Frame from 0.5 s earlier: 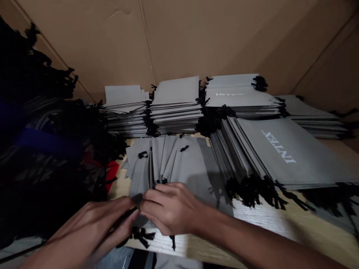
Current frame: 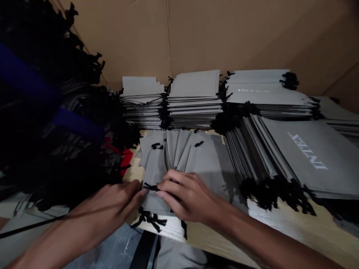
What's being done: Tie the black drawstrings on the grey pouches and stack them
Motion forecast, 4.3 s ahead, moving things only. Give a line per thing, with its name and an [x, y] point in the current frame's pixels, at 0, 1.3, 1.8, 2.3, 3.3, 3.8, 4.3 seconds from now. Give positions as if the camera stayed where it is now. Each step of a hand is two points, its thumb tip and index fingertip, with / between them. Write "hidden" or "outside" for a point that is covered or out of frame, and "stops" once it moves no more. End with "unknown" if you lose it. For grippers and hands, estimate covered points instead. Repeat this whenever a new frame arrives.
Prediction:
grey pouch with black drawstring: [165, 164] [173, 159] [170, 157] [170, 159] [169, 161] stops
grey pouch with black drawstring: [153, 170] [153, 170] [156, 179] [157, 175] [159, 168] [160, 167] [161, 170]
right hand: [159, 193]/[158, 191] [177, 178]/[173, 177] [177, 178]/[171, 179] [174, 175]/[170, 181] [157, 202]/[156, 190] [152, 220]/[155, 198] [152, 211]/[162, 198]

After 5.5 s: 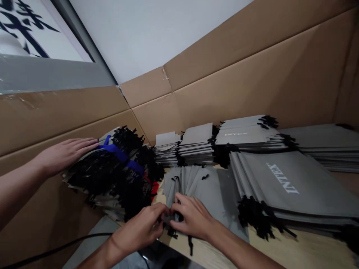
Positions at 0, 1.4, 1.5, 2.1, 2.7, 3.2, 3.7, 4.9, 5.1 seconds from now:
grey pouch with black drawstring: [172, 194] [173, 191] [173, 191] [172, 194] [177, 187] [176, 188] [178, 187] [180, 184] [179, 184]
right hand: [171, 222]/[172, 215] [174, 225]/[168, 217] [175, 225]/[167, 218] [169, 224]/[166, 222] [176, 209]/[173, 209] [178, 209]/[175, 209] [177, 209]/[175, 208] [177, 209]/[174, 206] [176, 209]/[173, 205]

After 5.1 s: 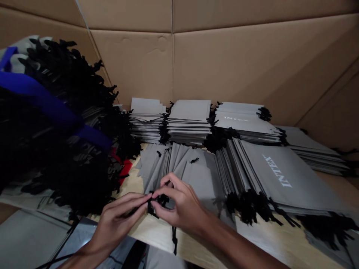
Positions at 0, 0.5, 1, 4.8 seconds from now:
left hand: [147, 205]/[153, 199] [145, 206]/[147, 203] [148, 212]/[145, 215] unknown
right hand: [156, 201]/[153, 196] [155, 203]/[152, 199] [157, 205]/[154, 205] unknown

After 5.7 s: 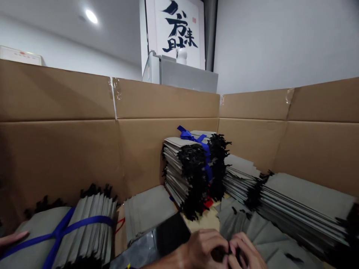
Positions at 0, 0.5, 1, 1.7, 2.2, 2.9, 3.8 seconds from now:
grey pouch with black drawstring: [238, 224] [240, 224] [244, 220] [251, 220] [254, 221] [254, 220] [250, 225]
left hand: [229, 261]/[227, 253] [227, 257]/[230, 252] [226, 238]/[232, 243] [235, 239]/[240, 242] [240, 239]/[244, 241] [243, 241]/[247, 244] [232, 231]/[227, 233]

